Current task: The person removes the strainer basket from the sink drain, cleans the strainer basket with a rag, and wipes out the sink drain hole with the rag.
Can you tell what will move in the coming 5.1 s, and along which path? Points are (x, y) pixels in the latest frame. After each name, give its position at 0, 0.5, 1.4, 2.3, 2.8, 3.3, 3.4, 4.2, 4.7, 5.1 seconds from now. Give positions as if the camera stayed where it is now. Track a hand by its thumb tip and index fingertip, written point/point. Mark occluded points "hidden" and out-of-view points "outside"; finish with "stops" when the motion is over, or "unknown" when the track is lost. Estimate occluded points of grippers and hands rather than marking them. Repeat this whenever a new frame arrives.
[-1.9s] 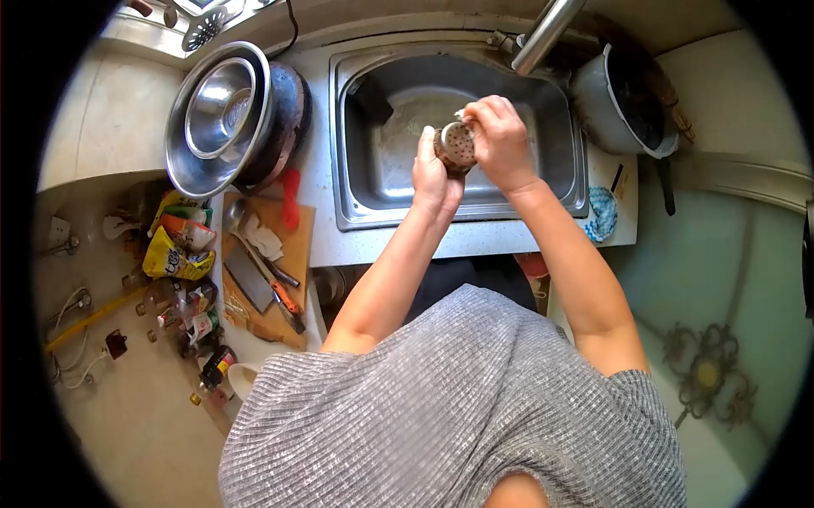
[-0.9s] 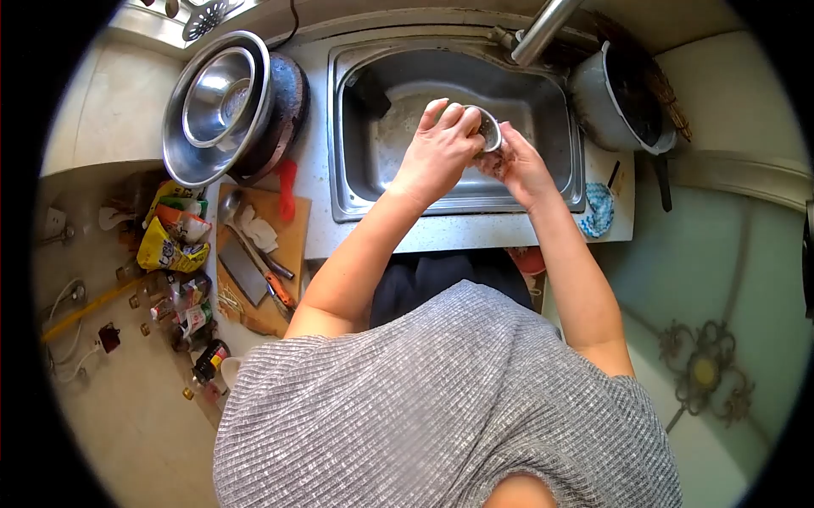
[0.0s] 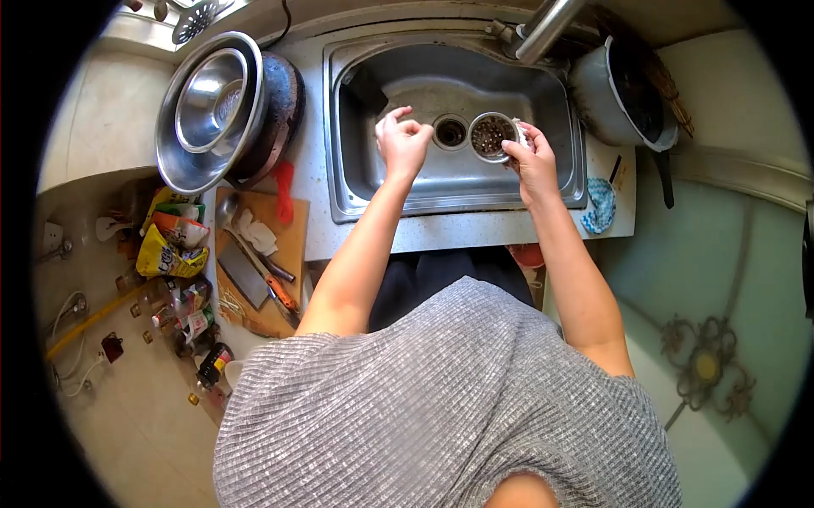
perforated metal strainer basket: (492, 136) (477, 130) (443, 140) (456, 128) (441, 145) (474, 135) (466, 146) (442, 150) (436, 156) (434, 155)
pinkish-white rag: (514, 157) (497, 159) (452, 156) (480, 147) (465, 152) (450, 157) (451, 154) (462, 130) (513, 127) (502, 148)
left hand: (424, 126)/(424, 135) (486, 161)/(469, 110) (424, 140)/(447, 114) (458, 147)/(444, 96) (445, 142)/(444, 126) (485, 173)/(459, 108) (486, 179)/(457, 111) (418, 126)/(461, 148) (393, 133)/(466, 135) (385, 136)/(462, 126)
right hand: (504, 143)/(514, 124) (491, 137)/(491, 127) (445, 154)/(443, 139) (458, 155)/(446, 137) (466, 188)/(443, 176) (478, 170)/(465, 152) (473, 184)/(456, 164) (476, 164)/(457, 144) (534, 140)/(530, 112) (520, 170)/(513, 147)

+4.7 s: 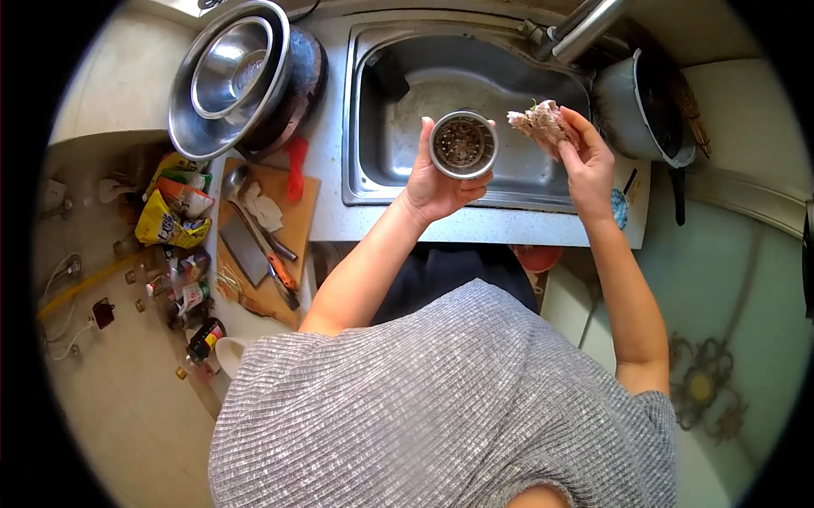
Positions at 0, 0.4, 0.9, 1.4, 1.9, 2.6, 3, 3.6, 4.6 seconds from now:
perforated metal strainer basket: (462, 144) (460, 143) (476, 160) (476, 140) (473, 144) (467, 151) (478, 159) (482, 150) (494, 152)
pinkish-white rag: (541, 124) (533, 141) (538, 148) (492, 149) (490, 158) (493, 142) (542, 137) (518, 141) hidden
left hand: (421, 115)/(494, 126) (412, 117)/(490, 117) (425, 129)/(504, 132) (454, 131)/(486, 119) (468, 131)/(487, 129) (431, 126)/(485, 140) (442, 143)/(481, 128) (470, 166)/(475, 114) (488, 180)/(488, 124)
right hand: (561, 140)/(559, 111) (547, 167)/(544, 141) (551, 169)/(549, 148) (501, 180)/(485, 164) (485, 169)/(474, 154) (522, 156)/(509, 141) (557, 144)/(566, 129) (513, 154)/(510, 151) (497, 146)/(501, 135)

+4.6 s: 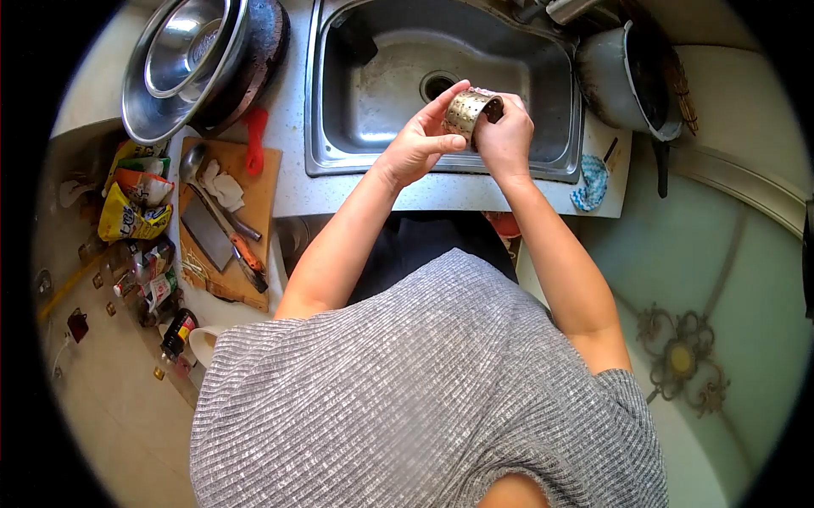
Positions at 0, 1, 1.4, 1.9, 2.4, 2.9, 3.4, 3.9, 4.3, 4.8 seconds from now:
perforated metal strainer basket: (472, 114) (464, 98) (453, 98) (442, 97) (452, 104) (465, 104) (475, 106) (474, 113) (480, 111) (479, 107)
pinkish-white rag: hidden hidden (503, 93) (503, 98) (481, 88) (482, 83) (500, 88) (503, 93) (509, 92) (510, 91)
left hand: (467, 144)/(467, 84) (447, 114)/(456, 69) (427, 107)/(449, 90) (409, 97)/(445, 93) (422, 99)/(448, 97) (457, 114)/(451, 82) (458, 108)/(458, 93) (449, 95)/(444, 98) (448, 100)/(444, 70) (476, 125)/(450, 112)
right hand: (475, 107)/(479, 97) (476, 111)/(471, 101) (525, 106)/(512, 92) (512, 90)/(508, 94) (464, 90)/(474, 80) (475, 100)/(479, 86) (501, 106)/(499, 93) (503, 110)/(501, 99) (508, 112)/(509, 101) (507, 111)/(508, 101)

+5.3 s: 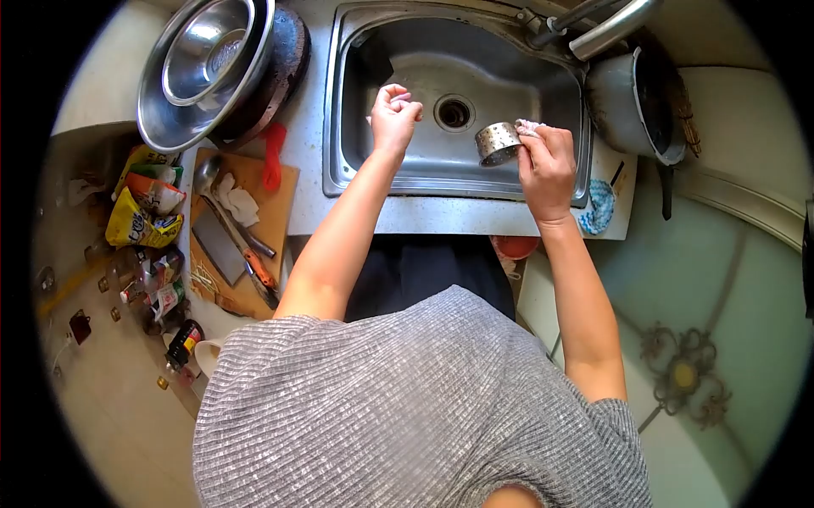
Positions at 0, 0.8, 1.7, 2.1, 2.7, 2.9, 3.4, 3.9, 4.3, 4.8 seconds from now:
perforated metal strainer basket: (497, 142) (445, 133) (381, 150) stops
pinkish-white rag: (527, 128) (479, 130) (475, 98) (467, 104) (449, 96) (440, 111) (445, 111) (457, 102) (453, 123) (455, 112)
left hand: (425, 104)/(407, 91) (430, 137)/(426, 121) (366, 156)/(368, 136) (360, 162)/(364, 144) stops
right hand: (523, 146)/(525, 138) (474, 131)/(475, 124) (481, 98)/(483, 94) (471, 109)/(478, 108) (453, 102)/(447, 101) (448, 111)/(443, 113) (462, 110)/(448, 110) (471, 97)/(459, 93) (454, 130)/(453, 125) (452, 109)/(463, 109)

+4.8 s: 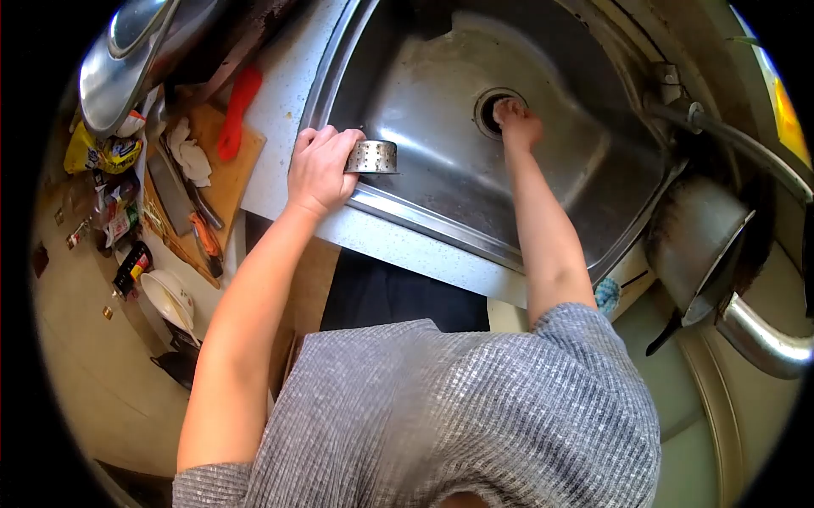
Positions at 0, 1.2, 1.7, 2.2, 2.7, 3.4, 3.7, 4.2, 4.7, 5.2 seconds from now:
right hand: (503, 107)/(516, 111) (505, 128)/(496, 119) (507, 120)/(506, 113) (530, 111)/(528, 114) (508, 108)/(505, 102) (496, 105)/(494, 101) (489, 114)/(489, 114) (518, 135)/(518, 125) (493, 125)/(487, 114) (530, 110)/(523, 106)

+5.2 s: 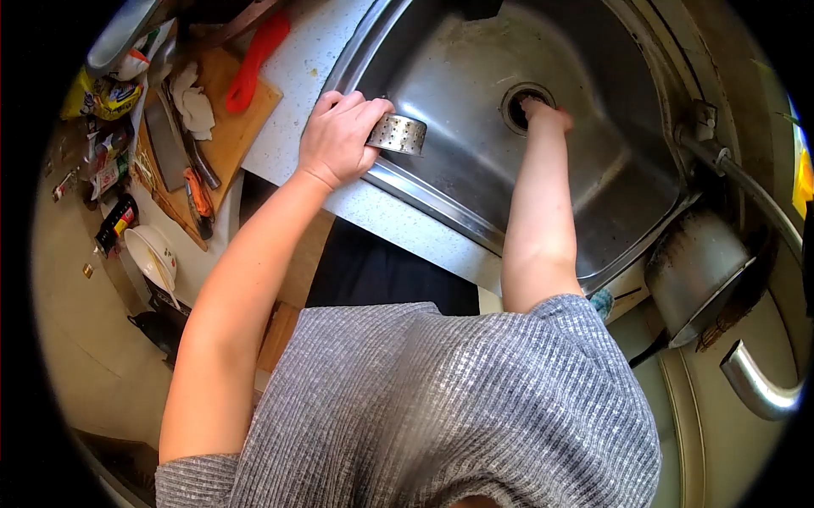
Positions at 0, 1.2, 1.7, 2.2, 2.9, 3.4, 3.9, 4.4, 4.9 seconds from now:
right hand: (557, 111)/(549, 105) (522, 112)/(516, 111) (522, 122)/(521, 116) (532, 130)/(526, 116) (521, 112)/(515, 107) (523, 110)/(519, 109) (524, 115)/(522, 116) (539, 94)/(535, 91) (504, 114)/(512, 109)

